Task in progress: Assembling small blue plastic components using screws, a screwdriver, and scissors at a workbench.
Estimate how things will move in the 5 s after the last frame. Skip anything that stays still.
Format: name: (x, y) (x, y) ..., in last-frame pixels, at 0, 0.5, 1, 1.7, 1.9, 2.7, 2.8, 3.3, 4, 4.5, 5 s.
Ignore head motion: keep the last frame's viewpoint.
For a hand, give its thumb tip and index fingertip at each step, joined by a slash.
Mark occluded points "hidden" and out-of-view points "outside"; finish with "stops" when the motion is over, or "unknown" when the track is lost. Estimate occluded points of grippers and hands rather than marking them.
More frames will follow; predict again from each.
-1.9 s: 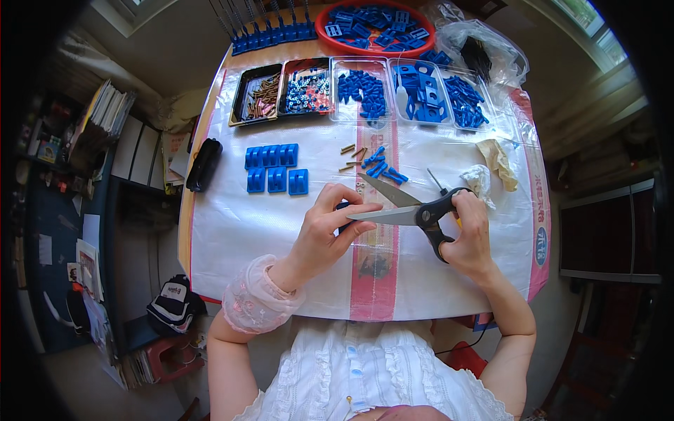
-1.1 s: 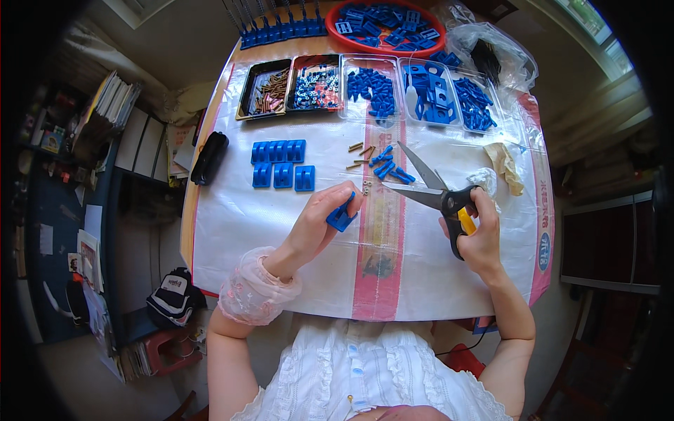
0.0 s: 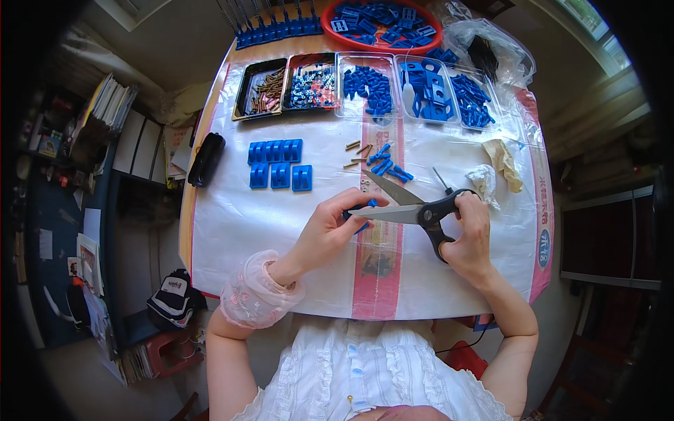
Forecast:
blue plastic clip assembly: (358, 216) (357, 218) (354, 218) (351, 220) stops
left hand: (367, 216)/(384, 204) (378, 224)/(384, 203) (378, 223)/(384, 204) (376, 225)/(377, 211) (374, 223)/(377, 208) (375, 229)/(375, 217) (377, 228)/(375, 215) (376, 231)/(376, 217) (375, 230)/(375, 216) (374, 232)/(374, 218) (374, 230)/(373, 212)

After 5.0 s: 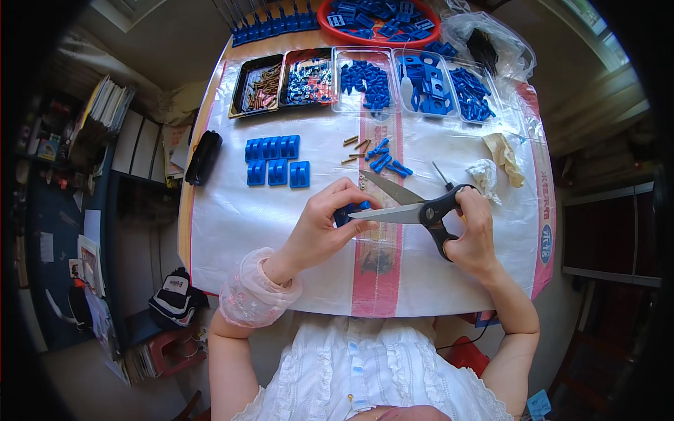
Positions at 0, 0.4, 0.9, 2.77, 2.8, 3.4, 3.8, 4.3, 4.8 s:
black-handled scissors: (430, 214) (429, 212) (429, 213) (441, 199) (441, 199) (441, 199) (430, 209) stops
left hand: (373, 227)/(372, 208) (372, 223)/(383, 196) (370, 224)/(383, 196) (351, 208)/(360, 213) (351, 208)/(360, 213) (367, 201)/(377, 195) (374, 219)/(378, 202) stops

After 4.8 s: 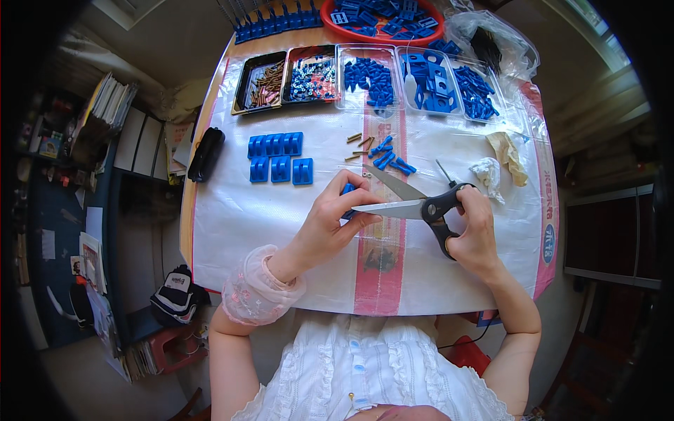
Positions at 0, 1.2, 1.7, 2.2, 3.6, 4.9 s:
black-handled scissors: (432, 209) (432, 210) (433, 210) (432, 211) (433, 213) (445, 200)
left hand: (375, 220)/(380, 203) (376, 218)/(379, 203) (374, 220)/(378, 205) (376, 221)/(378, 204) (382, 224)/(377, 209) (340, 174)/(360, 205)

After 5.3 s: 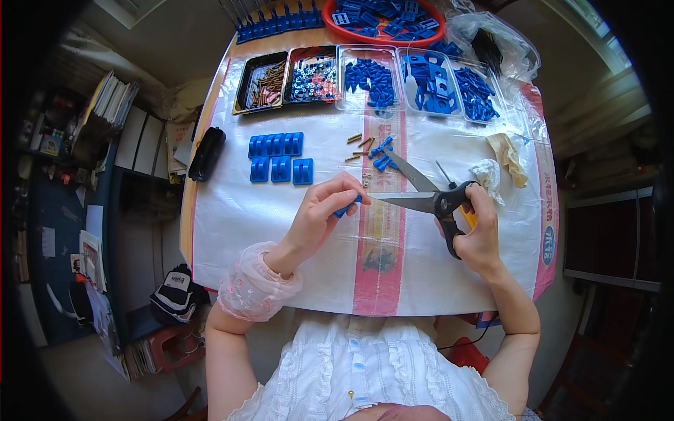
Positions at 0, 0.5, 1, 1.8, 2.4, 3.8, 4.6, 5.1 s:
left hand: (350, 192)/(364, 204) (360, 194)/(370, 188) (364, 204)/(374, 192) (374, 209)/(372, 195) (367, 205)/(368, 201) (348, 181)/(356, 197) (356, 192)/(361, 195) (346, 178)/(354, 197)
right hand: (446, 219)/(461, 201) (452, 217)/(466, 200) (453, 221)/(464, 201) (453, 222)/(464, 201) (461, 215)/(474, 197) stops

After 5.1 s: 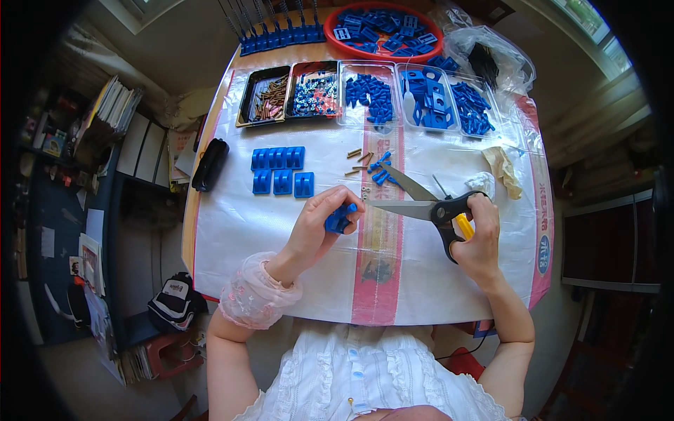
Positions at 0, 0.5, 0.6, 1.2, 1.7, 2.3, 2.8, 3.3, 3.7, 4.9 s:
left hand: (346, 192)/(353, 210) (353, 203)/(355, 214) (354, 201)/(356, 211) (371, 219)/(366, 204) (371, 221)/(367, 208) (370, 220)/(367, 209) (370, 223)/(368, 213) (371, 223)/(367, 211) (370, 227)/(366, 216) (370, 228)/(366, 217)

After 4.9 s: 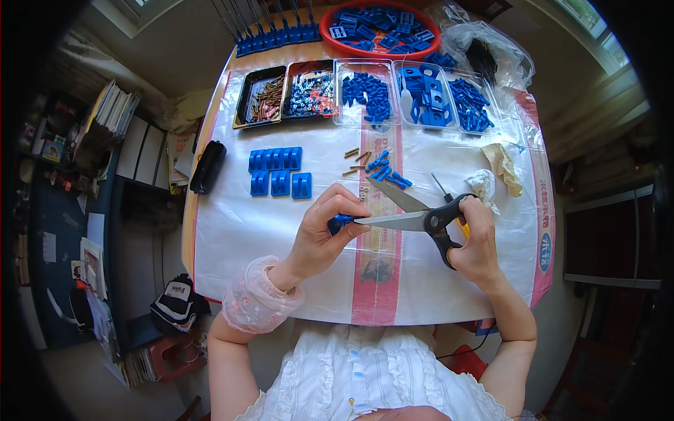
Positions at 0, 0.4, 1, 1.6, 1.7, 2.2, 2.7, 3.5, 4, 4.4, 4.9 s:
blue plastic clip assembly: (339, 223) (342, 220) (342, 221) (338, 214) (333, 212) (330, 215) (327, 209) (337, 219) (335, 217) (326, 221) (329, 215)
left hand: (368, 228)/(364, 217) (369, 227)/(365, 215) (372, 228)/(367, 213) (362, 220)/(360, 211) (350, 215)/(352, 214) (333, 186)/(344, 208) (348, 203)/(344, 210) (345, 191)/(351, 204) (337, 201)/(341, 204) (340, 204)/(330, 207) (333, 189)/(340, 195)

